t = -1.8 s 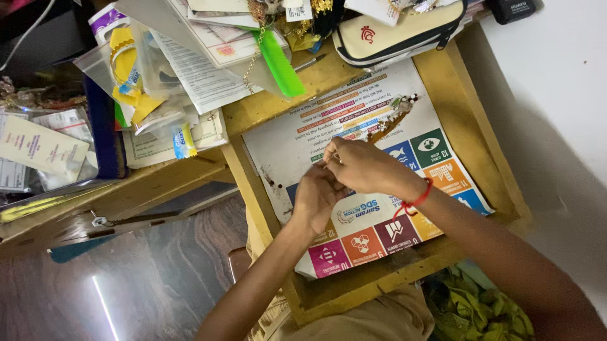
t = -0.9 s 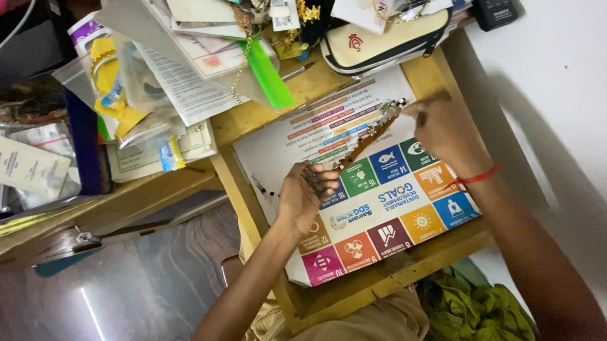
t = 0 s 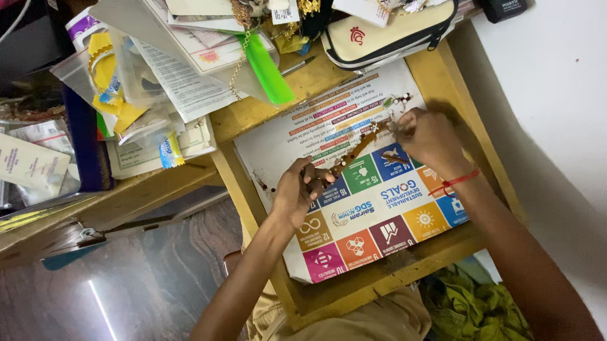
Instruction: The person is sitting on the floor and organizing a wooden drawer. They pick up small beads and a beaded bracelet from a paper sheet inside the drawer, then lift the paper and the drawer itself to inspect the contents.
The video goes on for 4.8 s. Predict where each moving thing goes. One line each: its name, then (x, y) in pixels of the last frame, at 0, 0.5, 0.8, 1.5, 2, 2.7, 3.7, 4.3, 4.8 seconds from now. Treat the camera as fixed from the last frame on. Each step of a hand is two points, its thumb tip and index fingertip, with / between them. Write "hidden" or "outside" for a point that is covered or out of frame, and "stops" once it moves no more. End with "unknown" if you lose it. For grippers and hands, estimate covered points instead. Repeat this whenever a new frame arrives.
bunch of dark metal hairpins: (307, 184) (312, 185) (311, 189) (317, 185) (300, 161) hidden hidden hidden hidden
handful of small trinkets with a blue-white piece: hidden hidden hidden hidden (408, 103) (389, 107) (401, 151) (415, 147) (388, 167)
left hand: (306, 156)/(303, 177) (315, 158)/(309, 182) (323, 158)/(305, 185) (329, 155)/(318, 181) (305, 130)/(309, 155) (333, 155)/(336, 152) (327, 139)/(321, 161) (320, 163)/(331, 155) (321, 161)/(323, 163)
right hand: (393, 135)/(399, 129) (398, 142)/(411, 126) (398, 140)/(395, 138) (345, 172)/(340, 177) (398, 104)/(392, 96) (394, 109)/(389, 113) (390, 157)/(394, 152) (388, 163)/(394, 162) (380, 172)/(386, 170)

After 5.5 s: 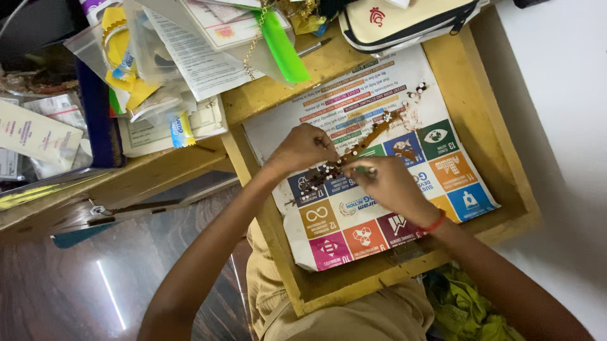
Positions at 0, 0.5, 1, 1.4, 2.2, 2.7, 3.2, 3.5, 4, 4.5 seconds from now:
bunch of dark metal hairpins: (321, 143) (299, 165) hidden hidden hidden hidden hidden hidden hidden hidden
handful of small trinkets with a blue-white piece: (366, 173) (357, 176) (367, 173) (369, 178) (372, 174) (374, 171) (396, 175) (393, 169) (397, 161) (380, 178)
left hand: (336, 159)/(331, 155) (313, 157)/(309, 158) (304, 194)/(306, 191) (310, 212)/(306, 202) (309, 166)/(317, 170) (298, 190)/(300, 192) (313, 183)/(306, 185) (309, 158)/(306, 160) (303, 193)/(306, 192) (340, 196)/(330, 195)
right hand: (351, 176)/(346, 174) (350, 184)/(347, 181) (353, 178)/(351, 177) (355, 188)/(361, 188) (337, 191)/(325, 184) (359, 181)/(358, 181) (394, 163)/(393, 171) (391, 154)/(386, 165) (391, 144)/(396, 160) (388, 154)/(379, 162)

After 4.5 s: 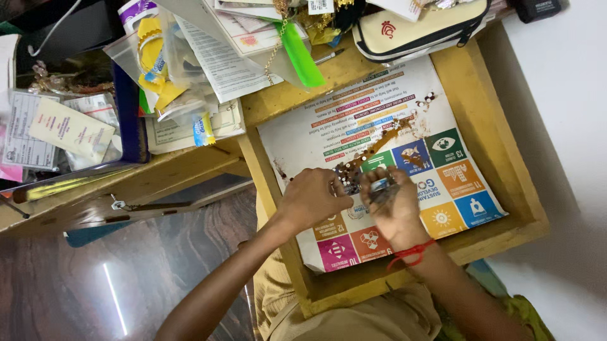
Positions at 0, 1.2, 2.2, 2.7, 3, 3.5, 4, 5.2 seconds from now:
bunch of dark metal hairpins: hidden (326, 100) (310, 92) (306, 78) (308, 69) (305, 26) (305, 20) (319, 38)
handful of small trinkets with a blue-white piece: (382, 189) (311, 21) (321, 30) hidden hidden hidden hidden hidden
left hand: (345, 204)/(335, 204) (310, 80)/(326, 68) (290, 78)/(310, 66) (295, 66)/(315, 43) (295, 61)/(307, 41) (295, 64)/(306, 45) (286, 67)/(297, 56) (280, 92)/(285, 87)
right hand: (390, 165)/(382, 173) (324, 38)/(305, 21) (335, 26)/(323, 9) (321, 77)/(319, 62) (333, 73)/(326, 57) (323, 37)/(323, 32) (333, 28)/(326, 20) (335, 71)/(323, 56)

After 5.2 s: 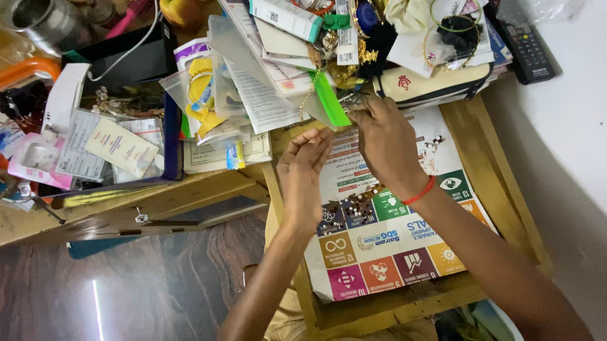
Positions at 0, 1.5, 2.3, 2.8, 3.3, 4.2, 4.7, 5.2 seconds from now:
stained paper sheet with colorful SDG tiles: (381, 184) (386, 208) (396, 217) (399, 221) (406, 224) (399, 205) (401, 210) (401, 210)
bunch of dark metal hairpins: (353, 102) (376, 131) stops
small silver beaded jewelry piece: hidden hidden hidden hidden hidden (374, 141) (371, 144) (373, 196)
left hand: (313, 138)/(317, 134) (335, 317)/(338, 307) (363, 335)/(363, 318) (362, 311)/(373, 303) (390, 323)/(405, 301) (355, 320)/(357, 301) (342, 250)/(342, 244) (354, 213)/(358, 192)
right hand: (360, 125)/(351, 113) (524, 248)/(529, 243) (490, 240)/(491, 234) (475, 251)/(474, 237) (475, 277)/(474, 264) (410, 178)/(395, 166) (377, 152)/(369, 148) (388, 197)/(379, 176)

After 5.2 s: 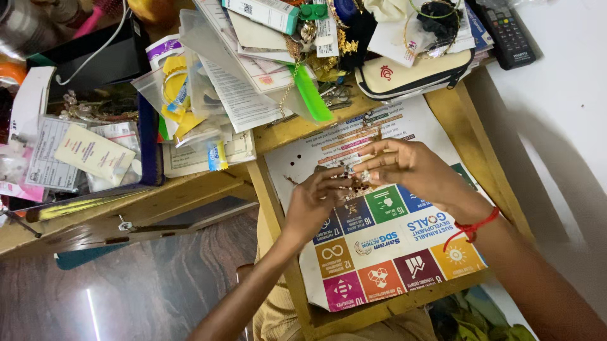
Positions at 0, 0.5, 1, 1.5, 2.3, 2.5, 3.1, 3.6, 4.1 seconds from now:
small silver beaded jewelry piece: (356, 175) (364, 182) (362, 181) (352, 170) (348, 168) (345, 164) (348, 166) (346, 163) (330, 155)
left hand: (339, 195)/(342, 173) (355, 186)/(356, 176) (355, 186)/(352, 173) (348, 179)/(336, 168) (344, 177)/(335, 166) (341, 174)/(339, 164) (342, 174)/(346, 171) (344, 174)/(346, 169) (322, 160)/(325, 156)
right hand: (372, 176)/(362, 155) (375, 179)/(387, 156) (371, 181)/(392, 156) (362, 185)/(366, 171) (361, 168)/(355, 159) (359, 168)/(355, 159) (360, 172)/(357, 162) (356, 172)/(354, 160) (347, 154)/(342, 149)

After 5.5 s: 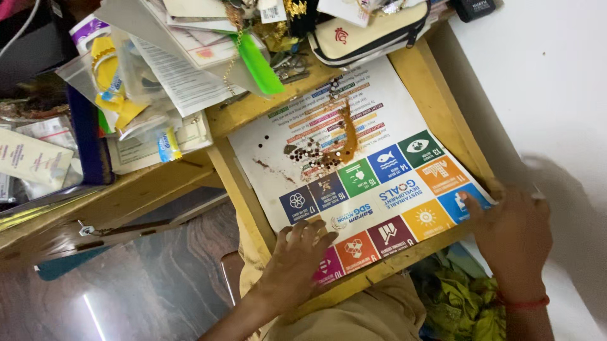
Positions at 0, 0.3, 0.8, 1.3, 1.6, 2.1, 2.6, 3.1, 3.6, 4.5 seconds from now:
stained paper sheet with colorful SDG tiles: (341, 158) (350, 161) (350, 156) (343, 143) (353, 171) (391, 213) (469, 235) (502, 201) (478, 206) (419, 243)
left hand: (320, 284)/(332, 234) (345, 278)/(338, 234) (306, 248)/(311, 229) (281, 240)/(285, 226) (322, 287)/(333, 271) (391, 318)/(393, 305) outside (361, 143)/(336, 106) (333, 137)/(317, 124) (253, 230)/(259, 201)
right hand: (461, 203)/(493, 193) (453, 196)/(471, 177) (454, 155)/(449, 151) (457, 170)/(464, 160) (462, 194)/(464, 179) (480, 237)/(453, 213) (559, 286)/(541, 275) (599, 238)/(584, 231) outside (582, 116)/(592, 96)

